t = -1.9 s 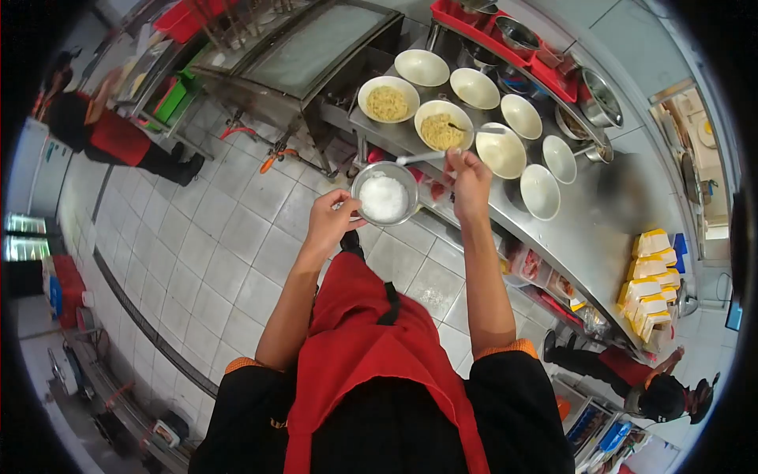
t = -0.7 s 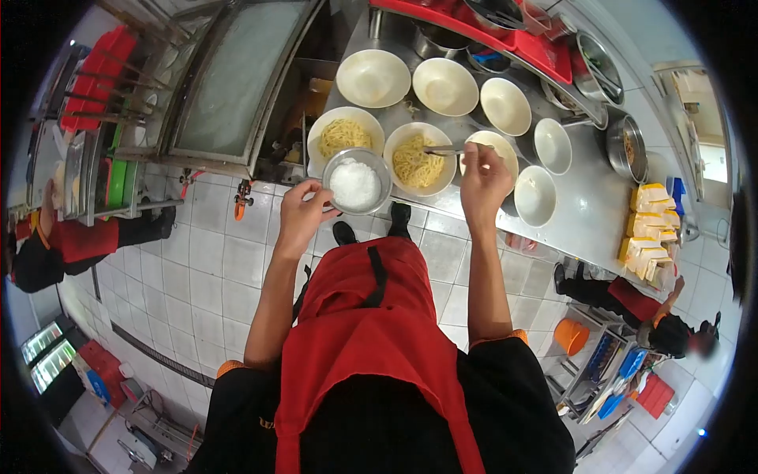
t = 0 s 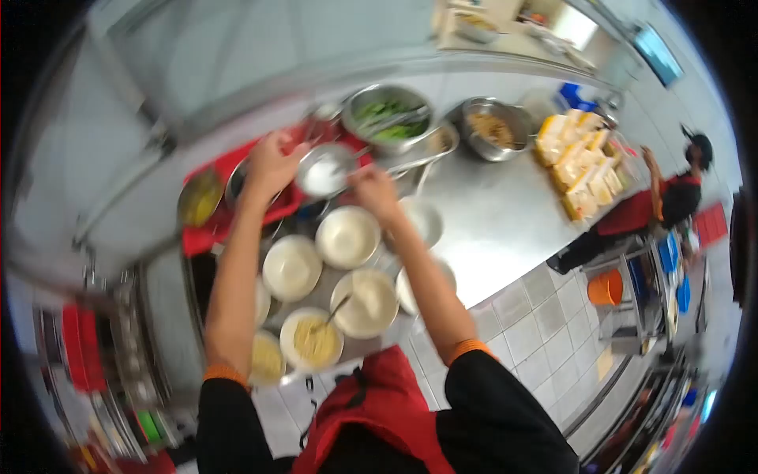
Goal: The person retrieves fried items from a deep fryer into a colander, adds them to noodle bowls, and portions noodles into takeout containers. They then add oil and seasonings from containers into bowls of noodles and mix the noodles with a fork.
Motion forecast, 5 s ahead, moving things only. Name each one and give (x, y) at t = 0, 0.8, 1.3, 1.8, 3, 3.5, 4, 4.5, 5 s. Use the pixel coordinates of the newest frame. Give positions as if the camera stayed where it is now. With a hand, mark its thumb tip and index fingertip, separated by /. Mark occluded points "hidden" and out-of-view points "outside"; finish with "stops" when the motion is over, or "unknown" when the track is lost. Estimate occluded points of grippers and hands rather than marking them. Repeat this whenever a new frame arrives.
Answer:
metal seasoning shaker: (324, 120) (319, 100) (326, 297) (310, 328) (342, 111) (331, 121) stops
small metal sauce ladle: hidden hidden hidden hidden (298, 181) (287, 173) (280, 167) (248, 251) (265, 347)
left hand: (304, 152)/(291, 146) (323, 114)/(304, 88) (319, 341)/(286, 300) (317, 442)/(325, 439) (330, 442)/(321, 444) (286, 402)/(289, 399) (277, 409)/(279, 402) (299, 427)/(299, 422) (316, 450)/(319, 447)
right hand: (347, 179)/(348, 185) (350, 163)/(357, 174) (325, 292)/(328, 284) (299, 333)/(316, 312) (330, 119)/(331, 103) (281, 182)/(284, 175) (278, 154)/(287, 157) (237, 242)/(242, 241) (283, 346)/(271, 346)

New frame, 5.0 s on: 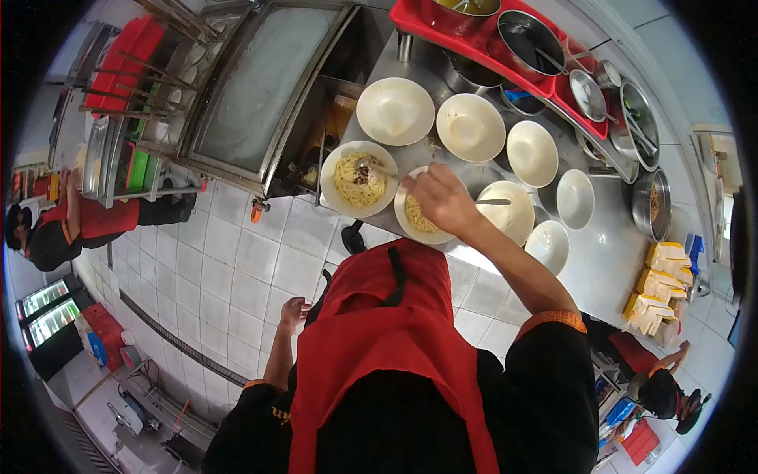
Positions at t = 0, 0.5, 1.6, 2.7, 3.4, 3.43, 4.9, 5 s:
small metal sauce ladle: (381, 172) (542, 57) (496, 176) (551, 62) (545, 68) stops
metal fork: (488, 201) (488, 201) (488, 201) (488, 201) (462, 203) (462, 203) (477, 225) (456, 219)
portion of yellow noodles: (418, 213) (418, 213) (418, 213) (418, 213) (418, 213) (418, 213) (431, 231) (432, 221)
left hand: (301, 298)/(305, 296) (309, 292)/(315, 290) (301, 285)/(306, 281) (310, 297)/(315, 296) (290, 288)/(293, 286) stops
right hand: (423, 193)/(413, 181) (557, 57)/(559, 58) (538, 190)/(532, 188) (566, 74)/(572, 78) (475, 212)/(477, 197) (478, 208)/(480, 194) (490, 233)/(492, 234) (473, 228)/(475, 227)

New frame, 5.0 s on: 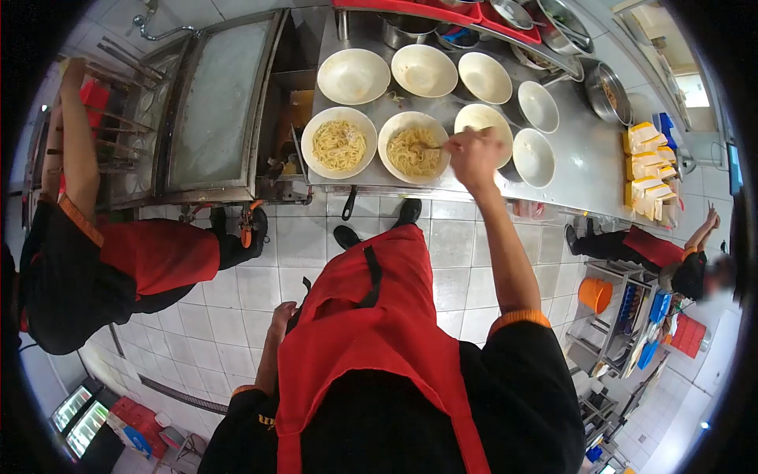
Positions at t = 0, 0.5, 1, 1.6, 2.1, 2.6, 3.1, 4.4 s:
metal fork: (436, 147) (440, 153) (454, 136) (438, 149) (470, 113) (456, 142) (455, 126) (463, 120)
portion of yellow noodles: (413, 152) (405, 151) (416, 152) (414, 151) (428, 136) (416, 151) (416, 157) (424, 150)
left hand: (293, 306)/(296, 304) (301, 313)/(303, 309) (304, 334)/(307, 330) (309, 336)/(312, 333) (317, 330)/(318, 328) (312, 340)/(313, 338) (313, 346)/(313, 343) (325, 350)/(326, 347)
right hand: (454, 148)/(456, 147) (457, 149)/(457, 148) (478, 137)/(475, 133) (456, 147)/(456, 144) (494, 128)/(495, 129) (471, 145)/(470, 145) (472, 130)/(473, 127) (483, 121)/(485, 116)

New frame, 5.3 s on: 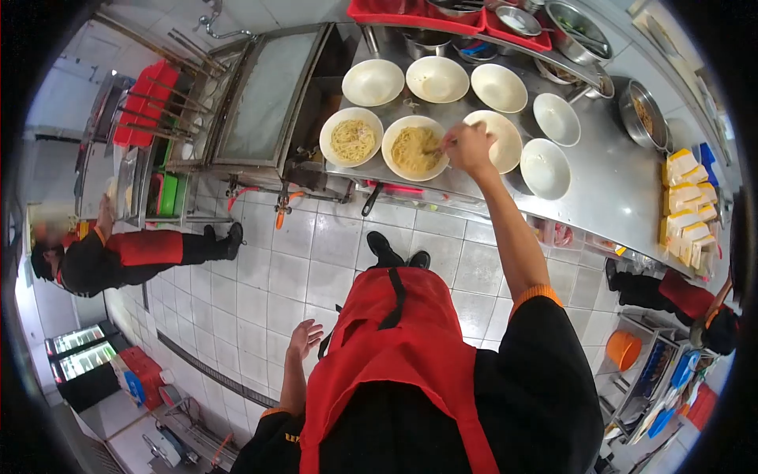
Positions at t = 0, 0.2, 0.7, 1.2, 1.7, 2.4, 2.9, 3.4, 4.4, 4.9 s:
metal fork: (438, 148) (450, 135) (454, 124) (440, 147) (404, 115) (355, 116) (359, 134) (364, 142) (379, 132) (377, 125)
portion of yellow noodles: (416, 150) (404, 148) (413, 147) (412, 148) (281, 110) (239, 117) stops
portion of yellow noodles: (353, 140) (353, 140) (353, 140) (353, 140) (353, 140) (327, 135) (336, 141) (340, 144) (348, 144) (343, 138)
left hand: (307, 322)/(313, 321) (303, 321)/(309, 317) (312, 331)/(317, 330) (309, 312)/(315, 310) (312, 276)/(311, 278) (280, 212)/(289, 209) (326, 182)/(327, 167) (327, 174)/(326, 160) (301, 169)/(305, 157) (314, 148)/(313, 148)
right hand: (461, 141)/(460, 137) (463, 134)/(463, 130) (472, 128)/(473, 124) (457, 140)/(461, 137) (424, 118)/(422, 117) (369, 118)/(372, 117) (369, 132)/(374, 129) (380, 137)/(383, 135) (394, 132)/(395, 129) (390, 125)/(393, 126)

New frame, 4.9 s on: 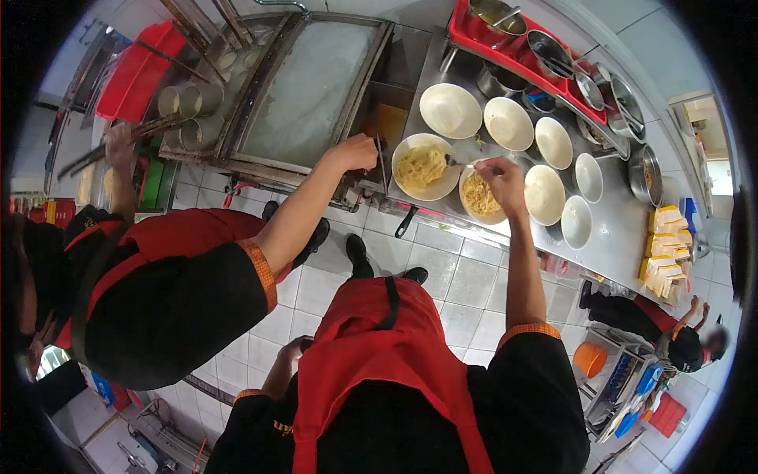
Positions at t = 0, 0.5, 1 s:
left hand: (367, 163)/(364, 162) (375, 217)/(372, 213) (376, 199)/(372, 200)
right hand: (480, 170)/(481, 170) (489, 157)/(493, 154) (478, 159)/(480, 156)

